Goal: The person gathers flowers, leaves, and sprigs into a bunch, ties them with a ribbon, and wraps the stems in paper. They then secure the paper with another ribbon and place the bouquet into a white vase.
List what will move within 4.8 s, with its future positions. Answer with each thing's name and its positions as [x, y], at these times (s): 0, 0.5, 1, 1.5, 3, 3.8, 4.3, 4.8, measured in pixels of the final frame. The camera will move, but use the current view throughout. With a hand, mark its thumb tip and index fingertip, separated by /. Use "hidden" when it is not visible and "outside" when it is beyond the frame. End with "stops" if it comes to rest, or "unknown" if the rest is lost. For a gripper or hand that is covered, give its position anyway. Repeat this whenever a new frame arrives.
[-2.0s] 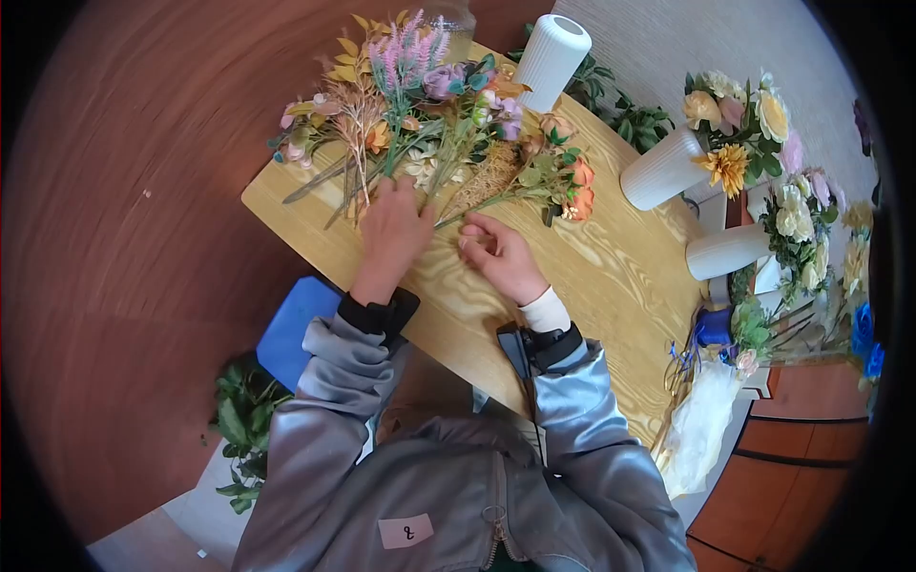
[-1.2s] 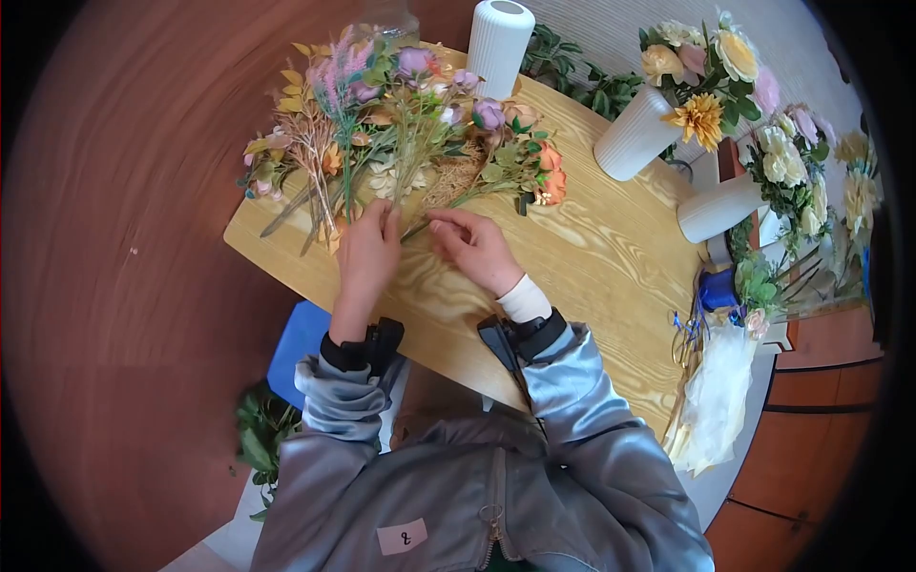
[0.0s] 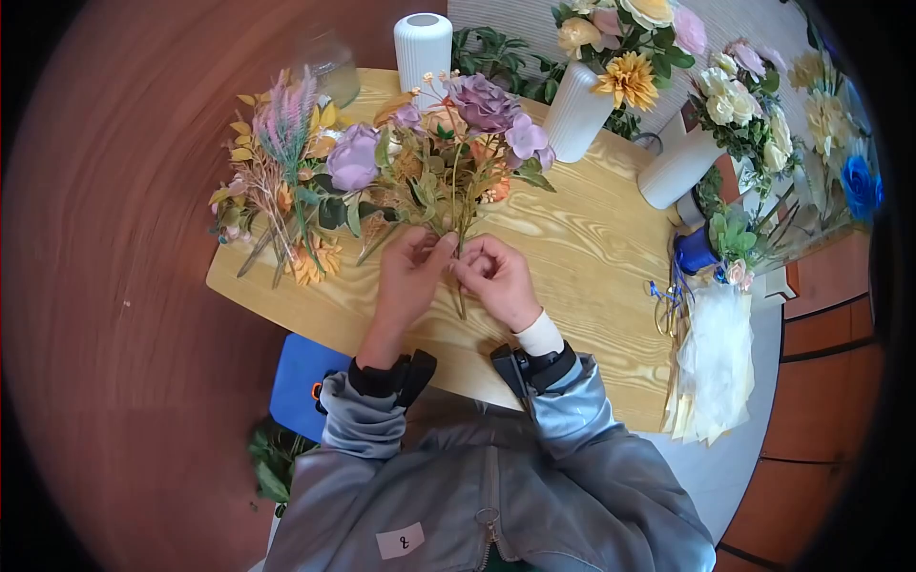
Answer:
purple rose bunch: [447, 154] [486, 168] [500, 173] [508, 176] [575, 205] [477, 149] [324, 148] [366, 143]
left hand: [451, 238]/[444, 247] [477, 247]/[462, 259] [486, 251]/[478, 253] [492, 261]/[489, 246] [544, 278]/[537, 268] [484, 247]/[498, 249] [352, 231]/[368, 219] [379, 233]/[389, 241]
right hand: [453, 264]/[458, 257] [472, 274]/[477, 273] [481, 275]/[484, 275] [492, 272]/[494, 268] [531, 291]/[535, 283] [506, 283]/[509, 260] [435, 261]/[428, 246] [391, 243]/[386, 226]

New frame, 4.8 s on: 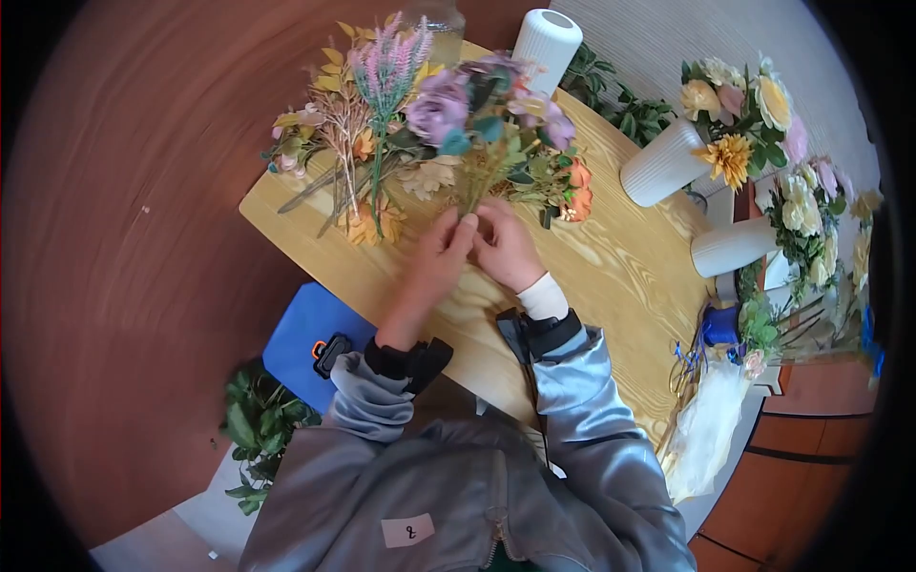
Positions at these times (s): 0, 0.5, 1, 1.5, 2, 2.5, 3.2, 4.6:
purple rose bunch: [484, 122] [515, 149] [554, 162] [575, 176] [575, 175] [573, 175] [579, 180] [582, 187]
white flower and fern bunch: [424, 122] [424, 122] [424, 122] [424, 122] [424, 122] [427, 105] [380, 69] [424, 115]
pink lavender sprig: [389, 79] [389, 79] [389, 79] [389, 79] [385, 82] [358, 70] [307, 83] [372, 87]
left hand: [468, 218]/[474, 230] [494, 227]/[500, 238] [509, 242]/[513, 272] [397, 191]/[375, 169] [398, 195]/[365, 164] [365, 181]/[356, 154] [345, 158]/[336, 140] [352, 169]/[342, 135]
right hand: [470, 231]/[468, 212] [516, 232]/[503, 227] [522, 246]/[519, 247] [553, 249]/[550, 248] [559, 253]/[556, 252] [561, 254]/[558, 252] [562, 256]/[562, 252] [565, 262]/[564, 259]

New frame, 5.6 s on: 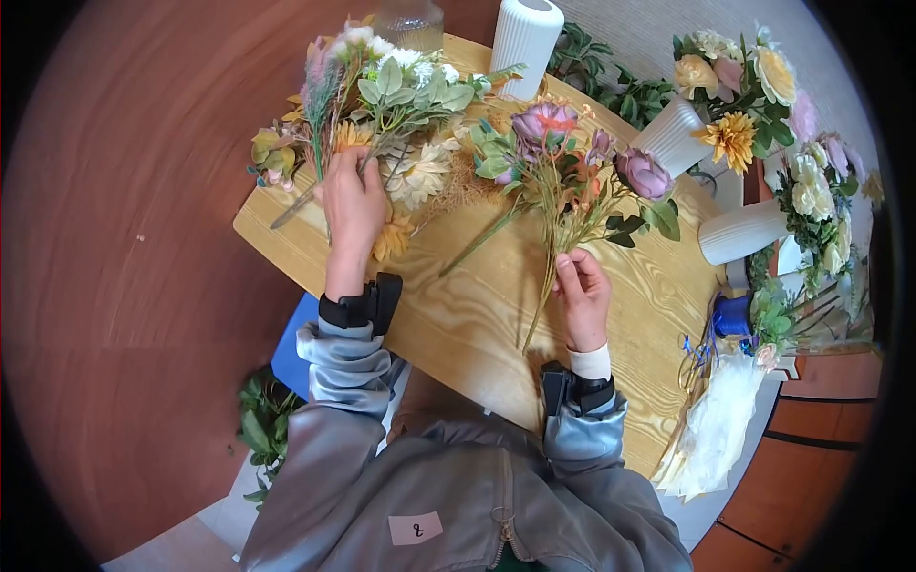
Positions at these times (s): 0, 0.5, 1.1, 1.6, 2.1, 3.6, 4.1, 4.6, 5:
purple rose bunch: [575, 179] [581, 181] [599, 182] [629, 194] [682, 215] [637, 263] [609, 223] [593, 265] [630, 304]
white flower and fern bunch: [398, 89] [428, 67] [432, 40] [447, 78] [430, 92] [533, 164] [529, 141] [520, 157] [556, 217]
left hand: [372, 163]/[366, 154] [371, 148]/[377, 139] [404, 148]/[414, 151] [437, 175]/[451, 179] [444, 180]/[459, 189] [527, 264]/[533, 259] [524, 288]/[530, 264] [523, 278]/[529, 256] [430, 265]/[457, 262]
right hand: [560, 259]/[559, 255] [565, 263]/[563, 260] [575, 269]/[575, 263] [590, 278]/[592, 273] [627, 287]/[625, 283] [588, 279]/[584, 259] [584, 287]/[575, 266] [561, 300]/[570, 270] [605, 350]/[618, 301]

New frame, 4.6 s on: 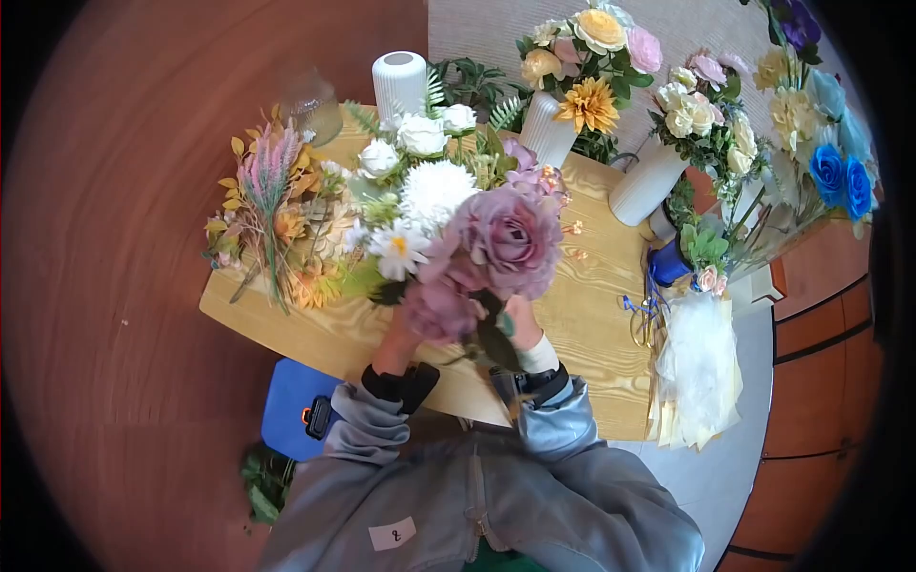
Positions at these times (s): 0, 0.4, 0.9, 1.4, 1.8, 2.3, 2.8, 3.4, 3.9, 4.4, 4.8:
purple rose bunch: [487, 257] [550, 284] [562, 268] [591, 238] [611, 222] [444, 159] [334, 159] [336, 136] [356, 125] [291, 130] [250, 142]
white flower and fern bunch: [418, 193] [458, 232] [467, 235] [499, 228] [530, 216] [363, 176] [262, 191] [276, 179] [320, 160] [244, 178] [190, 189]
pink lavender sprig: [266, 179] [266, 179] [266, 179] [266, 179] [266, 179] [266, 179] [266, 179] [266, 179] [266, 179] [257, 213] [251, 238]
left hand: [450, 295]/[449, 274] [375, 310]/[397, 301] [441, 318]/[444, 301] [462, 297]/[470, 299] [480, 282]/[495, 309] [356, 250]/[376, 275] [288, 256]/[313, 267] [299, 251]/[326, 267] [307, 239]/[327, 253] [250, 251]/[275, 265] [213, 256]/[241, 262]
right hand: [469, 295]/[467, 268] [508, 319]/[506, 276] [551, 305]/[534, 290] [522, 322]/[517, 308] [505, 278]/[504, 272] [417, 284]/[414, 271] [389, 295]/[381, 276] [386, 289]/[381, 276] [346, 269]/[341, 257] [310, 264]/[309, 254] [266, 269]/[268, 262]

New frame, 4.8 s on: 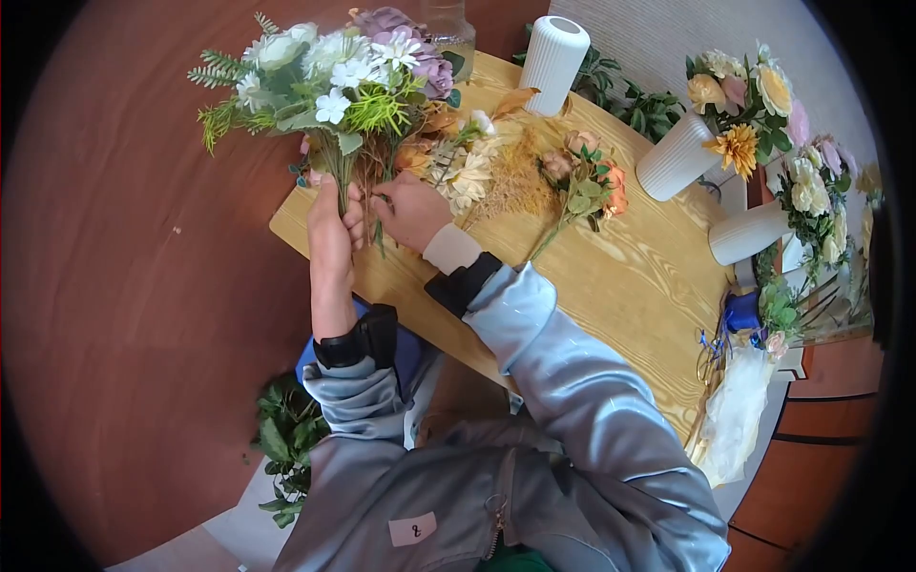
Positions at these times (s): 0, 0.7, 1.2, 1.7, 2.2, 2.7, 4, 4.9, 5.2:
purple rose bunch: [412, 54] [414, 40] [411, 33] [475, 54] [535, 80] [586, 109] [584, 224] [576, 231] [512, 178]
white flower and fern bunch: [315, 86] [357, 93] [367, 95] [440, 78] [502, 116] [538, 139] [488, 199] [486, 196] [418, 164]
pink lavender sprig: [384, 164] [495, 94] [697, 143] [501, 125] [474, 122] [469, 117] [391, 111] [386, 122] [318, 105]
left hand: [327, 174]/[361, 189] [359, 185]/[385, 193] [389, 186]/[409, 193] [461, 197]/[471, 203] [464, 213]/[481, 211] [471, 219]/[488, 212] [434, 290]/[434, 259] [449, 278]/[472, 265] [419, 249]/[439, 226]
right hand: [377, 203]/[379, 195] [478, 198]/[483, 182] [572, 220]/[587, 208] [490, 258]/[498, 241] [496, 259]/[504, 239] [504, 268]/[513, 240] [567, 245]/[563, 231] [539, 285]/[543, 247] [521, 264]/[515, 225]

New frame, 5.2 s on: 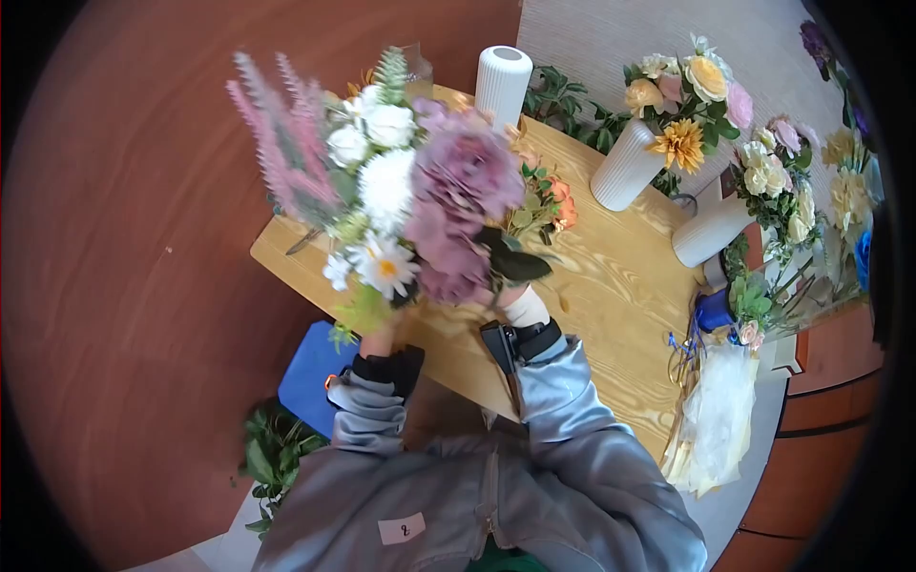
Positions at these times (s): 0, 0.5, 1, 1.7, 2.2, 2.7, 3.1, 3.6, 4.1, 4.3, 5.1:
purple rose bunch: [461, 200] [336, 149] [392, 153] [405, 127] [379, 194] [391, 205] [408, 219] [412, 230] [315, 211] [335, 214] [537, 226]
white flower and fern bunch: [375, 193] [269, 176] [322, 169] [344, 154] [322, 157] [342, 161] [355, 179] [358, 187] [286, 189] [302, 187] [467, 201]
pink lavender sprig: [289, 143] [209, 145] [257, 132] [275, 126] [274, 136] [287, 140] [292, 147] [302, 154] [229, 159] [251, 144] [452, 123]
golden feathery sprig: [465, 208] [465, 208] [445, 200] [487, 148] [544, 174] [571, 178] [595, 177] [550, 191] [461, 154] [474, 165] [579, 214]
left hand: [378, 269]/[398, 249] [336, 246]/[347, 239] [358, 247]/[368, 242] [370, 237]/[383, 236] [380, 258]/[400, 272] [406, 280]/[423, 279] [402, 269]/[408, 274] [402, 292]/[407, 280] [386, 267]/[389, 276] [385, 281]/[392, 279] [473, 290]/[465, 302]
right hand: [455, 271]/[446, 236] [436, 245]/[429, 229] [431, 249]/[437, 245] [469, 237]/[472, 232] [477, 244]/[484, 237] [457, 262]/[459, 255] [452, 270]/[452, 262] [456, 274]/[458, 267] [430, 276]/[436, 250] [402, 285]/[406, 250] [478, 278]/[466, 262]

